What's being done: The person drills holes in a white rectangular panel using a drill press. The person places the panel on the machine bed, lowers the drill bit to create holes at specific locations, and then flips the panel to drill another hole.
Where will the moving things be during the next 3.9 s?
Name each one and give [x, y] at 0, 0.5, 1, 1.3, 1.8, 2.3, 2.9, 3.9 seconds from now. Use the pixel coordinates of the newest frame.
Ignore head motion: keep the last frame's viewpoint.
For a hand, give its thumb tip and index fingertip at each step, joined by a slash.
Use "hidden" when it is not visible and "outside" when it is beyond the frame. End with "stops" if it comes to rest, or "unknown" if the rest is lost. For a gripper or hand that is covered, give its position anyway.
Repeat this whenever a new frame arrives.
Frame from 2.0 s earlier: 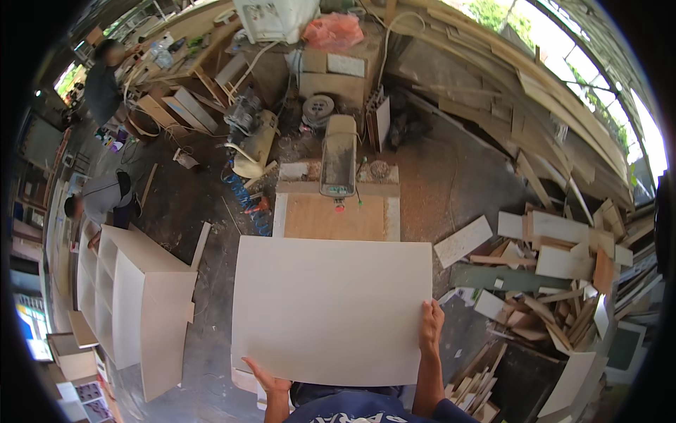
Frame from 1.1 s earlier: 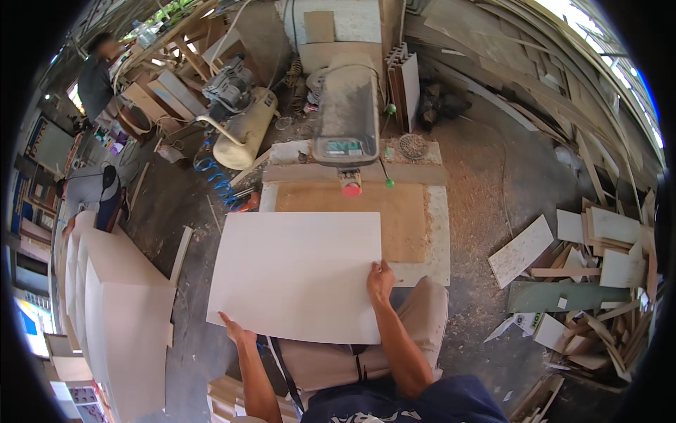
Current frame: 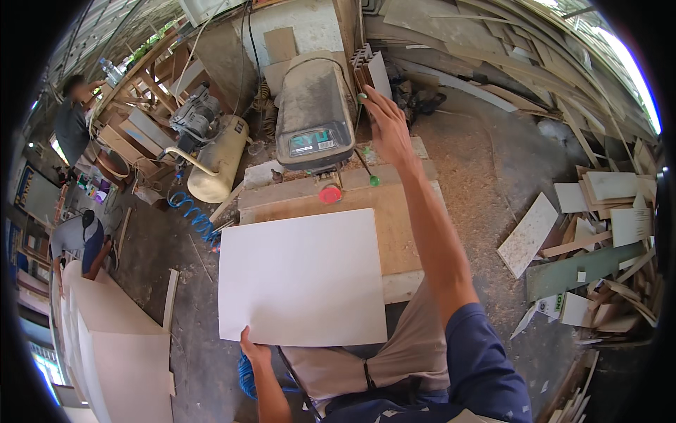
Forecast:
white rectangular panel: [301, 279] [304, 276] [302, 263] [300, 258] stops
drill press feed handle with green knobs: [362, 137] [368, 146] [364, 147] [361, 148] [360, 149] [361, 149] [359, 149] [353, 147]
left hand: [246, 327]/[251, 320] [290, 331]/[277, 322] [287, 313]/[276, 308] [284, 308]/[275, 304] [283, 308]/[276, 305] [284, 308]/[277, 304] [283, 308]/[276, 305] [331, 263]/[309, 243]
right hand: [375, 123]/[364, 100] [370, 147]/[364, 134] [364, 167]/[368, 170] [364, 172]/[370, 174] [366, 174]/[368, 175] [366, 172]/[367, 174] [363, 172]/[369, 174] [360, 171]/[356, 169]

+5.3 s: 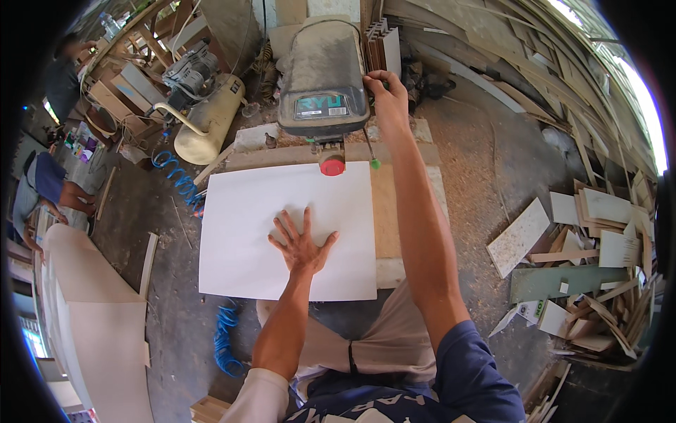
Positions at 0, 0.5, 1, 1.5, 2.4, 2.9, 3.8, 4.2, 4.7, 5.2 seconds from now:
right hand: [366, 78]/[367, 78] [365, 85]/[367, 82] [363, 90]/[364, 85] [363, 90]/[364, 86] stops

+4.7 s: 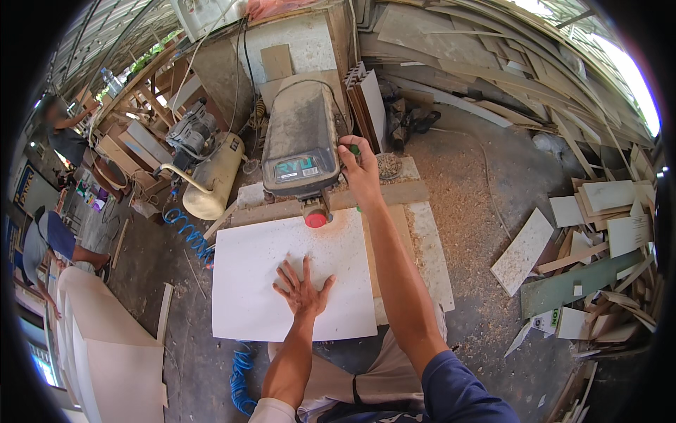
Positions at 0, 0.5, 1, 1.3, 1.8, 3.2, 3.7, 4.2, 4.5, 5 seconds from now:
right hand: [341, 146]/[339, 142] [341, 147]/[340, 142] [341, 148]/[340, 144] [343, 150]/[340, 145] [346, 154]/[342, 147] [345, 121]/[345, 120] [348, 149]/[344, 150] [350, 151]/[346, 155] stops

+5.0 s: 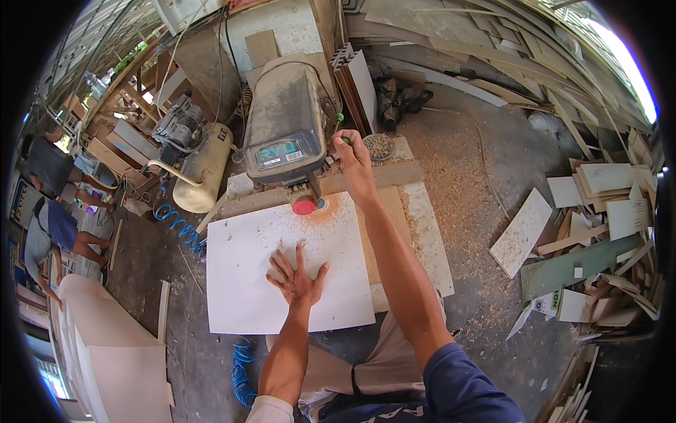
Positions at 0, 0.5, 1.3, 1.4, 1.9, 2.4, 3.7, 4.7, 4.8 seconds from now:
right hand: [338, 138]/[334, 140] [338, 141]/[333, 141] [338, 143]/[334, 143] [339, 144]/[335, 143] [340, 146]/[335, 145] [340, 148]/[335, 148] [341, 156]/[335, 156] stops

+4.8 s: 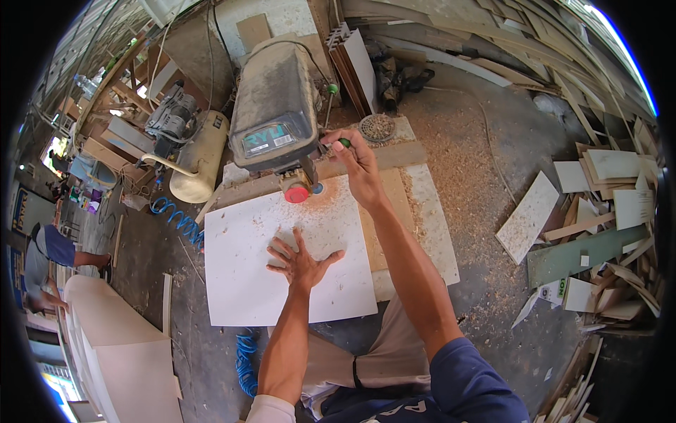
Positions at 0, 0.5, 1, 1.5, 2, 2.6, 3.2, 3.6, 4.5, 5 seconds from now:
right hand: [335, 143]/[330, 141] [337, 147]/[330, 143] [338, 150]/[331, 145] [338, 151]/[331, 146] [340, 154]/[331, 149] [340, 155]/[333, 150] [340, 157]/[333, 152] [341, 159]/[333, 152] [337, 147]/[330, 140] [323, 81]/[328, 82]

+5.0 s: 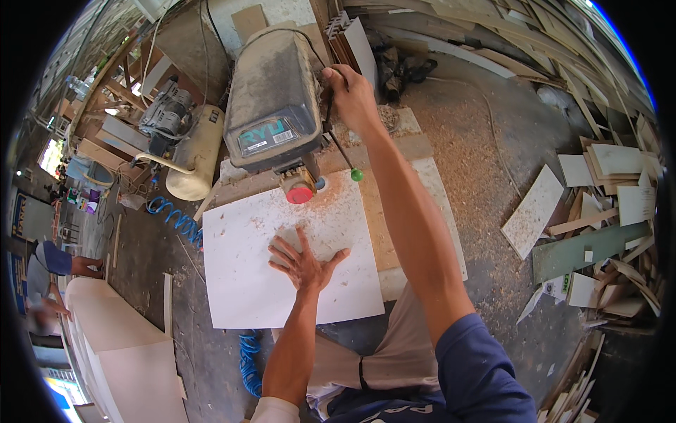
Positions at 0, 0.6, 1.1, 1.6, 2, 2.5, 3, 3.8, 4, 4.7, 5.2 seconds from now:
right hand: [325, 71]/[330, 72] [344, 140]/[342, 143] [347, 144]/[337, 152] [349, 149]/[339, 156] [349, 150]/[338, 155] [350, 152]/[339, 155] [350, 155]/[340, 158] [349, 158]/[340, 158] stops

